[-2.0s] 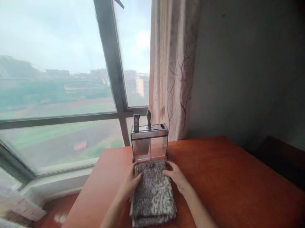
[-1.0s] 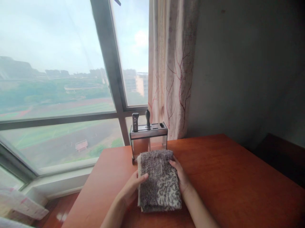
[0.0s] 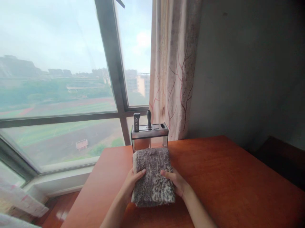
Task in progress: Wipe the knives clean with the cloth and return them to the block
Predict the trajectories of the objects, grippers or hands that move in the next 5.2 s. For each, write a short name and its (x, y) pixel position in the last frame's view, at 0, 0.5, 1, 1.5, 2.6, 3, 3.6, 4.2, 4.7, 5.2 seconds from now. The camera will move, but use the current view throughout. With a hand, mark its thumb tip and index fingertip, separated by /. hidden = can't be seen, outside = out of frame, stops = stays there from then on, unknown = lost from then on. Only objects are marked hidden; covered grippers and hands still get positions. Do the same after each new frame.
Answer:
gray patterned fluffy cloth: (153, 177) (154, 174) (154, 176) (153, 177) (153, 177) (153, 178) (155, 179) (160, 169) (158, 171) (161, 169)
steel cleaver with black handle: (139, 137) (139, 137) (139, 137) (140, 138) (137, 99) (133, 116) (144, 147) (150, 166) (144, 166) (146, 163)
left hand: (146, 169)/(147, 166) (133, 156)/(133, 154) (136, 119)/(132, 115) (141, 116)/(140, 118) (129, 64)/(127, 69) (130, 88)/(128, 91) (121, 121)/(121, 123) (123, 157)/(122, 160) (115, 161)/(115, 162) (117, 160)/(119, 160)
right hand: (162, 172)/(158, 167) (162, 166)/(157, 165) (161, 165)/(156, 165) (161, 165)/(156, 165) (160, 166)/(156, 166) (160, 166)/(156, 166) (163, 164)/(156, 164) (171, 161)/(160, 162) (169, 161)/(159, 161) (170, 160)/(162, 158)

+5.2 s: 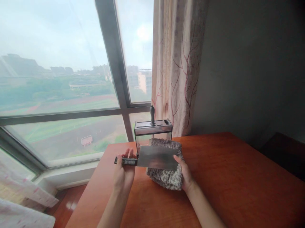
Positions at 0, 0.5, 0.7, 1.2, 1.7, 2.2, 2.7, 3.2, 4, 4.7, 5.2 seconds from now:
gray patterned fluffy cloth: (165, 165) (170, 162) (172, 161) (171, 162) (170, 163) (169, 164) (169, 165) (168, 164) (159, 175) (160, 180) (169, 172)
steel cleaver with black handle: (150, 159) (155, 158) (155, 159) (155, 159) (152, 159) (152, 159) (153, 163) (155, 161) (157, 161) (160, 165) (155, 160)
left hand: (121, 156)/(123, 156) (136, 159)/(139, 158) (139, 160)/(142, 162) (136, 159)/(143, 162) (133, 157)/(140, 162) (133, 157)/(140, 162) (136, 164)/(142, 168) (135, 162)/(142, 164) (139, 163)/(145, 165) (140, 164)/(146, 167) (137, 163)/(139, 170)
right hand: (174, 156)/(166, 154) (180, 152)/(171, 149) (177, 153)/(175, 150) (176, 155)/(174, 151) (177, 157)/(173, 154) (175, 160)/(174, 156) (177, 158)/(170, 157) (181, 154)/(168, 155) (170, 160)/(159, 162) (169, 164)/(160, 167) (176, 156)/(168, 159)

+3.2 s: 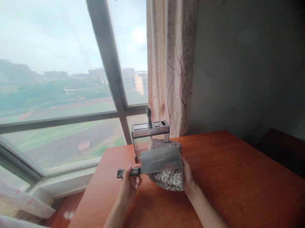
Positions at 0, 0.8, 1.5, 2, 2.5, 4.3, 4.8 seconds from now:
gray patterned fluffy cloth: (166, 165) (158, 177) (159, 182) (167, 173) (173, 169) (176, 161) (174, 162)
steel cleaver with black handle: (153, 163) (155, 163) (159, 167) (154, 162) (154, 162) (157, 165) (165, 173)
left hand: (133, 165)/(141, 167) (137, 166)/(143, 168) (139, 167)/(144, 170) (136, 166)/(137, 173) (135, 165)/(137, 172) (137, 166)/(142, 170) (143, 168)/(147, 174)
right hand: (179, 154)/(166, 156) (169, 162)/(157, 164) (168, 166)/(159, 169) (174, 157)/(166, 160) (178, 153)/(170, 153) (184, 153)/(176, 152) unknown

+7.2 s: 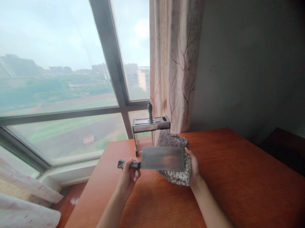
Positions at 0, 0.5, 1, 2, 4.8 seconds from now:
gray patterned fluffy cloth: (173, 159) (180, 155) (179, 157) (176, 160) hidden
left hand: (134, 159)/(137, 164) (131, 159)/(134, 162) (136, 160)/(139, 164) (131, 159)/(134, 162) (138, 160)/(143, 166)
right hand: (184, 149)/(174, 149) (190, 147)/(180, 143) unknown

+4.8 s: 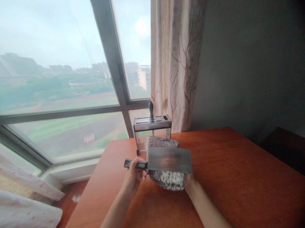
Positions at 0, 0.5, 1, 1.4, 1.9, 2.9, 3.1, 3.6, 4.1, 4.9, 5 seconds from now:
gray patterned fluffy cloth: hidden (176, 158) (162, 170) (173, 161) (175, 157) (187, 148) (189, 145) (164, 153) (172, 150) (159, 160) (164, 156)
steel cleaver with black handle: (161, 161) (154, 156) (157, 158) (153, 154) (153, 155) (151, 151) (151, 150) (150, 156) (154, 156) (156, 149) (154, 150)
left hand: (139, 158)/(144, 164) (132, 156)/(137, 161) (135, 158)/(140, 162) (132, 157)/(137, 161) (131, 158)/(137, 160) (132, 158)/(138, 154) (132, 158)/(139, 154) (138, 160)/(143, 154) (143, 163)/(148, 157) (140, 161)/(145, 156) (139, 160)/(145, 155)

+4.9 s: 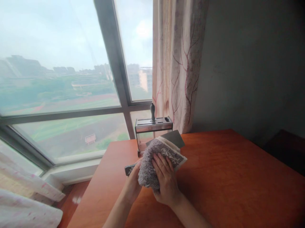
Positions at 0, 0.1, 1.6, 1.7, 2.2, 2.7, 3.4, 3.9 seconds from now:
gray patterned fluffy cloth: (161, 162) (166, 158) (166, 159) (161, 163) (181, 153) (175, 154) (181, 153) (183, 152)
steel cleaver with black handle: (158, 151) (156, 151) (159, 161) (159, 161) (161, 157) (158, 157) (161, 158) (158, 152)
left hand: (142, 163)/(147, 158) (140, 162)/(146, 156) (150, 168)/(154, 161) (151, 169)/(154, 163) (148, 167)/(152, 160) (146, 166)/(151, 159) (151, 169)/(155, 161) (144, 164)/(149, 157)
right hand: (154, 184)/(151, 161) (158, 176)/(158, 155) (159, 177)/(158, 156) (156, 183)/(153, 160) (174, 159)/(176, 144) (169, 166)/(170, 148) (173, 160)/(176, 144) (178, 155)/(185, 142)

